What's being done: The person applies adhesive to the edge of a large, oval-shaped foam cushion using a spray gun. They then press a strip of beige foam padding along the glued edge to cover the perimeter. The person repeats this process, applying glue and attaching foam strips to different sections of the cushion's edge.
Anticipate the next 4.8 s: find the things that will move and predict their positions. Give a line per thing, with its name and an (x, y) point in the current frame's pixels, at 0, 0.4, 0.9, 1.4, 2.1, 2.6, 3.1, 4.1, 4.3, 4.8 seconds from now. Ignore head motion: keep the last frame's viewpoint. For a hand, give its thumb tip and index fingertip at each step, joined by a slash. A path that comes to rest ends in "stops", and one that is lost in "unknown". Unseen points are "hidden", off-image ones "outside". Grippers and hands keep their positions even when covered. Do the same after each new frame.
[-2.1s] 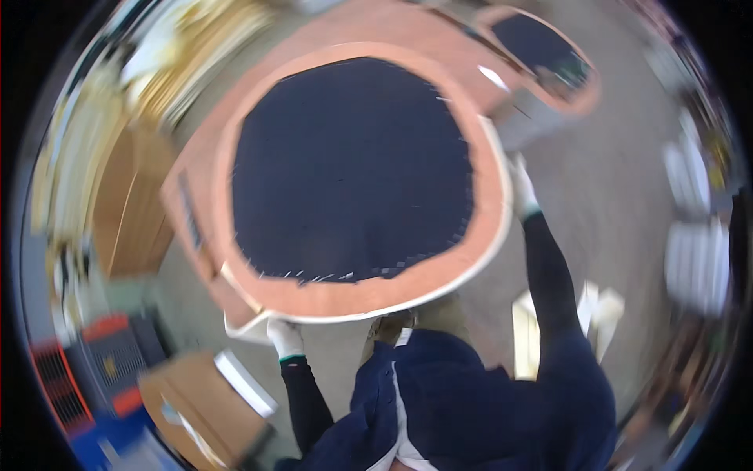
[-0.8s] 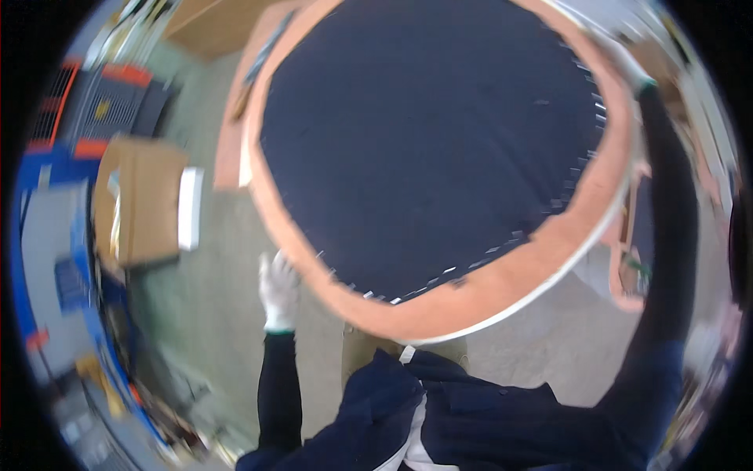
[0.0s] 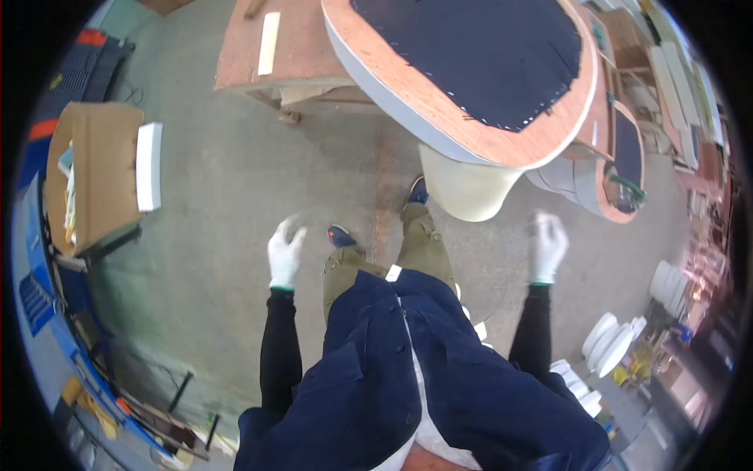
large oval wooden cushion base with black fabric centre: (465, 53) (465, 53) (465, 53) (465, 53) (465, 42) (485, 55) (491, 52) stops
long beige foam padding strip: (488, 183) (488, 183) (488, 183) (488, 183) (488, 183) (488, 183) (488, 183) (559, 257) (555, 247) (549, 231)
green and metal adhesive spray gun: (626, 192) (626, 192) (626, 192) (614, 188) (527, 321) (481, 294) (464, 339) (425, 316) (428, 318) (436, 325)
left hand: (303, 231)/(293, 217) (260, 261)/(261, 265) (312, 305)/(315, 307) (304, 256)/(300, 259) outside (344, 29)/(329, 40) (297, 234)/(292, 216) (543, 293)/(547, 281) (540, 291)/(546, 279) (533, 285)/(534, 273)
right hand: (539, 216)/(535, 220) (511, 246)/(528, 248) (607, 206)/(614, 219) (620, 198)/(624, 198) (534, 333)/(532, 330) (483, 299)/(486, 291) (457, 329)/(472, 319) (414, 308)/(426, 302) (434, 296)/(452, 292) (427, 309)/(453, 303)

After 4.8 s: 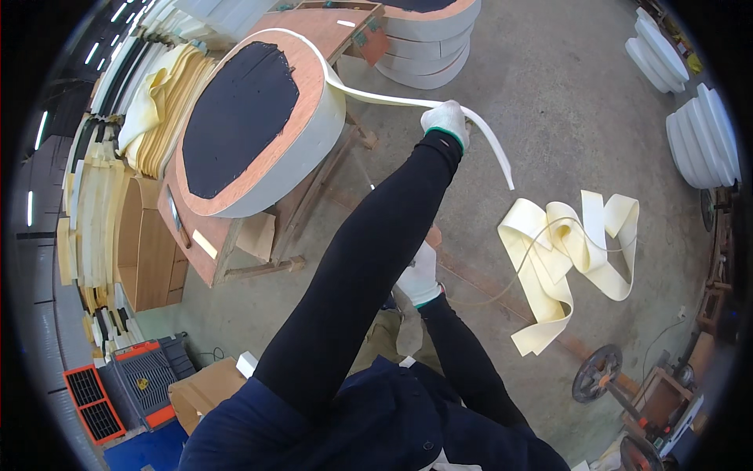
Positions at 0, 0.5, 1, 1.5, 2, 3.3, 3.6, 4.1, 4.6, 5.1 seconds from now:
long beige foam padding strip: (367, 97) (369, 99) (369, 100) (372, 98) (374, 100) (385, 113) stops
green and metal adhesive spray gun: (420, 252) (430, 247) (365, 227) hidden hidden (279, 333) (295, 341) (317, 334) (288, 338) (272, 339)
left hand: (467, 117)/(455, 113) (457, 136)/(447, 132) (445, 137)/(444, 137) (435, 151)/(437, 150) (451, 165)/(449, 164) (283, 398)/(285, 396) (280, 389)/(283, 387) (276, 382)/(279, 380) (281, 388)/(285, 386) (281, 389)/(285, 387)
right hand: (397, 252)/(395, 223) (399, 263)/(400, 236) (384, 279)/(383, 257) (365, 294)/(365, 274) (365, 300)/(362, 279) (280, 335)/(287, 330) (296, 343)/(302, 339) (315, 338)/(322, 334) (286, 342)/(293, 340) (270, 345)/(278, 341)

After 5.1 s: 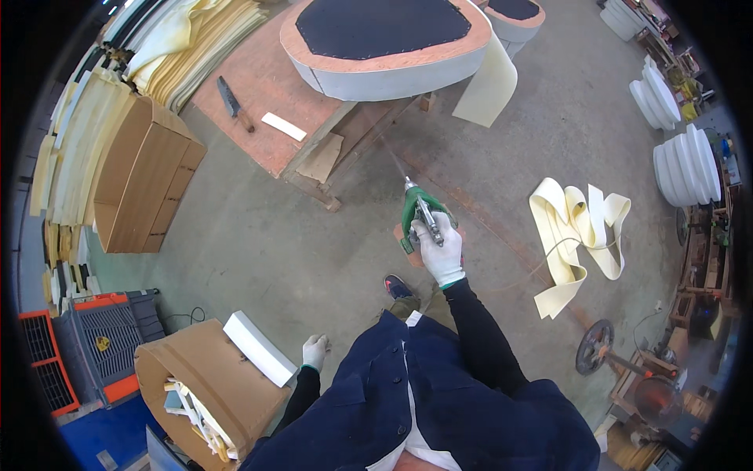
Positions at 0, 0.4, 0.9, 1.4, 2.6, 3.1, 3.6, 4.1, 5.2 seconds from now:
long beige foam padding strip: (492, 80) (492, 80) (492, 80) (492, 80) (492, 80) (492, 80) (492, 80) (502, 73) (481, 49)
green and metal adhesive spray gun: (418, 215) (410, 210) (417, 211) (449, 218) (563, 74) outside outside stops
left hand: (325, 336)/(327, 336) (324, 337)/(327, 337) (322, 324)/(323, 322) (325, 324)/(328, 324) (469, 143)/(456, 138) (490, 120)/(461, 128) (493, 108)/(469, 117) (521, 101)/(492, 99) (526, 106)/(510, 92)
right hand: (416, 222)/(425, 219) (406, 221)/(416, 216) (417, 222)/(424, 218) (448, 225)/(455, 219) (565, 76)/(568, 74) outside (495, 39)/(492, 43) (523, 67)/(515, 78) (492, 47)/(484, 39)

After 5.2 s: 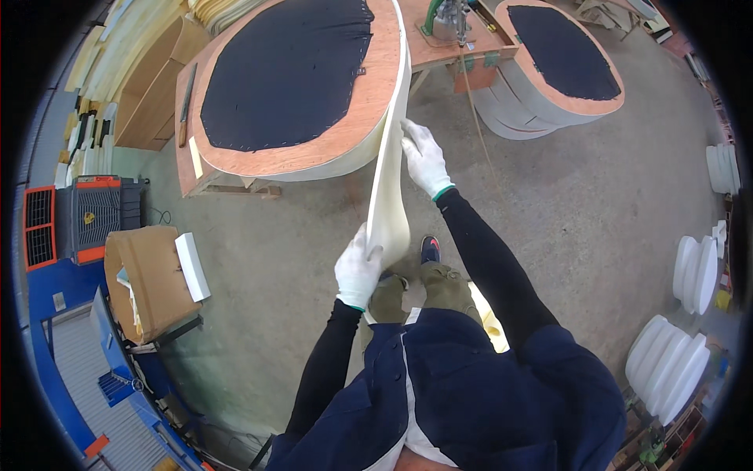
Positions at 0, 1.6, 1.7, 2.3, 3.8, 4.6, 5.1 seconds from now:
long beige foam padding strip: (393, 135) (370, 146) (369, 146) (368, 153) (350, 162) (324, 167) (327, 169)
left hand: (379, 248)/(365, 223) (302, 210)/(299, 196) (301, 208)/(298, 195) (297, 192)/(295, 181) (237, 192)/(234, 185) (228, 211)/(226, 203) (227, 191)/(226, 182)
right hand: (403, 141)/(404, 122) (356, 165)/(387, 131) (355, 167)/(385, 134) (314, 192)/(319, 186) (290, 194)/(291, 184) (262, 217)/(261, 208) (259, 204)/(258, 194)

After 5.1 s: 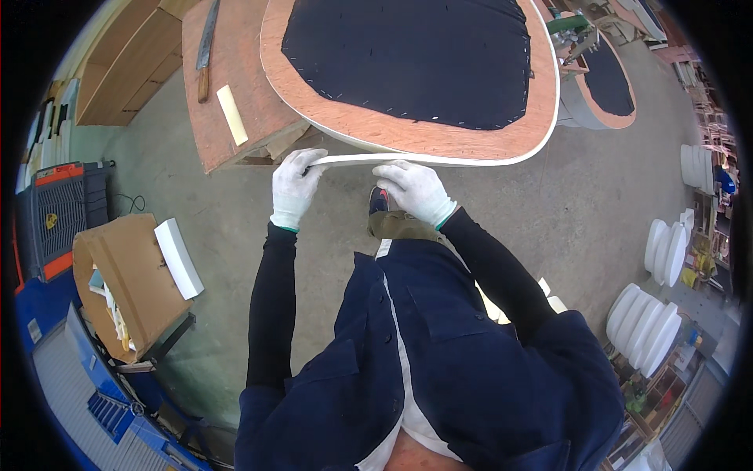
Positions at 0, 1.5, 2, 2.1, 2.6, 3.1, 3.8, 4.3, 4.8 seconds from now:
long beige foam padding strip: (500, 162) (500, 164) (490, 164) (493, 166) (486, 169) (475, 169) (453, 163) (483, 160) (471, 159)
left hand: (324, 165)/(323, 152) (331, 140)/(321, 131) (308, 141)/(299, 137) (313, 161)/(310, 157) (350, 161)/(340, 146) (342, 153)/(338, 146) (245, 179)/(249, 173) (239, 151)/(245, 141) (227, 116)/(226, 110)
right hand: (382, 186)/(379, 173) (367, 178)/(365, 164) (332, 164)/(329, 140) (338, 173)/(333, 152) (358, 191)/(356, 180) (348, 171)/(347, 157) (436, 185)/(433, 173) (519, 173)/(512, 156) (572, 165)/(561, 148)

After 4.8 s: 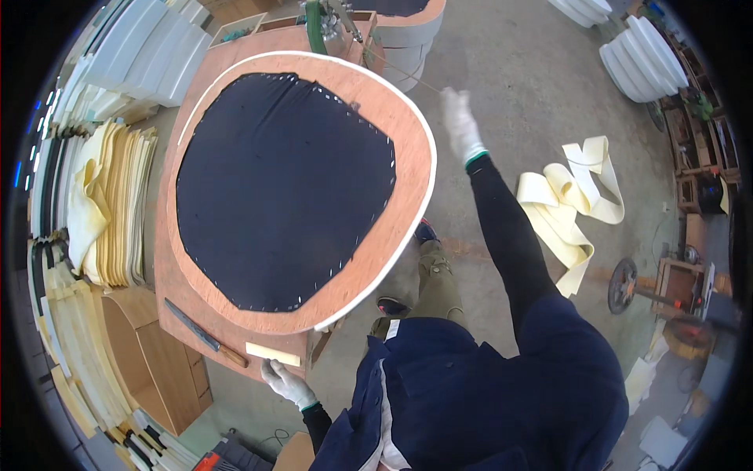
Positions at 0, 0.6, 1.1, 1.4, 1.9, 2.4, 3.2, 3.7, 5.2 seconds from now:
large oval wooden cushion base with black fabric centre: (288, 191) (288, 191) (288, 191) (288, 191) (288, 191) (288, 191) (288, 191) (288, 191) (275, 183)
long beige foam padding strip: (433, 177) (433, 177) (433, 177) (433, 177) (433, 177) (433, 177) (433, 177) (433, 177) (445, 60)
left hand: (271, 364)/(264, 358) (293, 367)/(288, 371) (326, 382)/(321, 383) (344, 390)/(342, 390) (316, 372)/(317, 371) (304, 370)/(304, 365) (330, 379)/(328, 368) (327, 307)/(332, 278) (170, 264)/(193, 254)
right hand: (465, 97)/(444, 93) (371, 67)/(343, 64) (283, 45)/(278, 64) (317, 87)/(298, 72) (397, 94)/(377, 97) (442, 146)/(427, 150) (440, 223)/(411, 220) (493, 187)/(489, 197) (432, 89)/(420, 94)

